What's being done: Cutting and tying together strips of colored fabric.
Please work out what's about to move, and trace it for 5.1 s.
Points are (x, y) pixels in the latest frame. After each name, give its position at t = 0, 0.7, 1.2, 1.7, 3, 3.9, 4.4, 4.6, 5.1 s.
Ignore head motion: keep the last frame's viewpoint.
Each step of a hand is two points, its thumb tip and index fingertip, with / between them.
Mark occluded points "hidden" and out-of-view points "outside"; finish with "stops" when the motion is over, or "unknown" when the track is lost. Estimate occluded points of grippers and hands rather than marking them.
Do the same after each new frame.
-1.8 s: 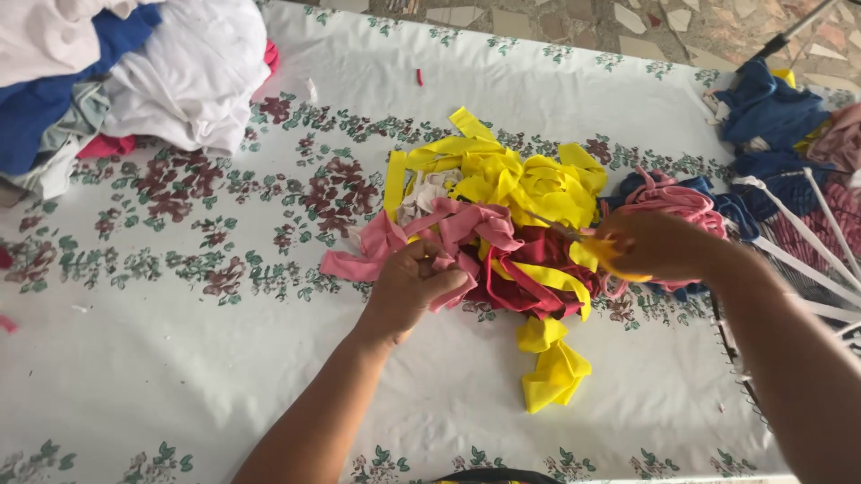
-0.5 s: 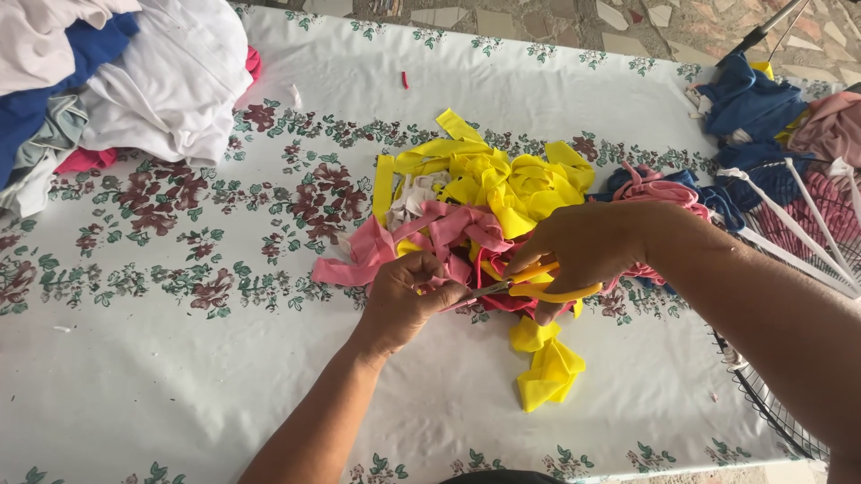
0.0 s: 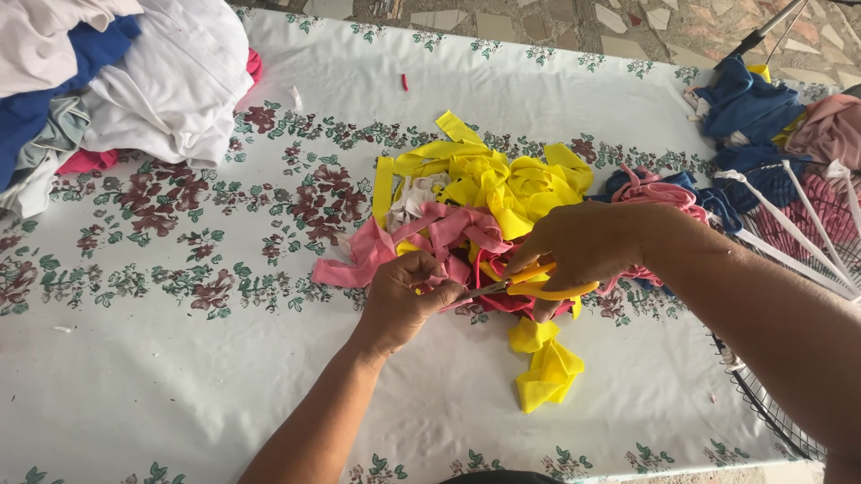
yellow-handled scissors: (511, 284) (515, 222) stops
pink fabric strip: (455, 280) (438, 279) (450, 276) (454, 273) (463, 270) (465, 297) (472, 304) (402, 272) (403, 270)
left hand: (463, 293)/(444, 285) (442, 263)/(420, 262) (461, 271)/(439, 264) (464, 277)/(442, 272) (463, 270)/(454, 264) (463, 288)/(468, 286) (471, 294)/(475, 293) (473, 295)/(478, 293) (471, 295)/(473, 301)
right hand: (529, 311)/(504, 279) (528, 263)/(522, 232) (474, 272)/(466, 272) (479, 260)/(465, 263) (484, 270)/(479, 269) (472, 294)/(475, 286) (481, 290)/(481, 289) (485, 291)/(485, 290) (479, 300)/(476, 291)

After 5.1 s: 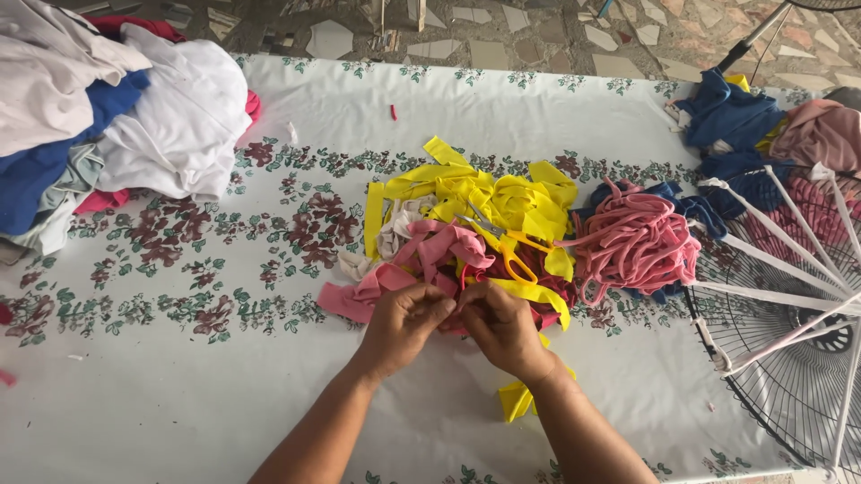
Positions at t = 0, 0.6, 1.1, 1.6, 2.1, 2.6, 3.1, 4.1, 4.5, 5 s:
pink fabric strip: (383, 288) (385, 287) (435, 306) (448, 314) (451, 311) (448, 316) (449, 310) (441, 268) (452, 248) (435, 300)
left hand: (449, 309)/(452, 314) (446, 326)/(449, 329) (428, 289)/(432, 292) (448, 294)/(446, 282) (452, 299)/(454, 297) (452, 296)/(457, 303) (431, 287)/(432, 290) (366, 254)/(369, 258) (320, 249)/(320, 251) (426, 277)/(422, 278)
right hand: (457, 313)/(454, 304) (461, 333)/(454, 327) (459, 327)/(455, 322) (455, 302)/(455, 299) (460, 299)/(459, 304) (460, 301)/(457, 309) (465, 299)/(458, 298) (516, 263)/(516, 291) (598, 238)/(598, 260) (442, 316)/(443, 337)

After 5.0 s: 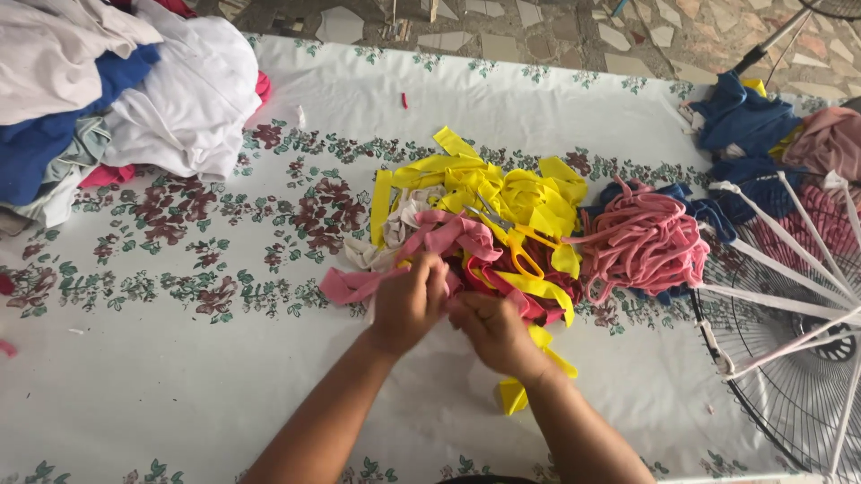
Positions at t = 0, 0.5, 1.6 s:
pink fabric strip: (449, 289) (469, 259) (445, 282)
left hand: (442, 266)/(437, 267) (351, 243)/(350, 246) (415, 252)/(411, 251)
right hand: (456, 306)/(455, 326) (589, 243)/(592, 262) (489, 266)/(493, 296)

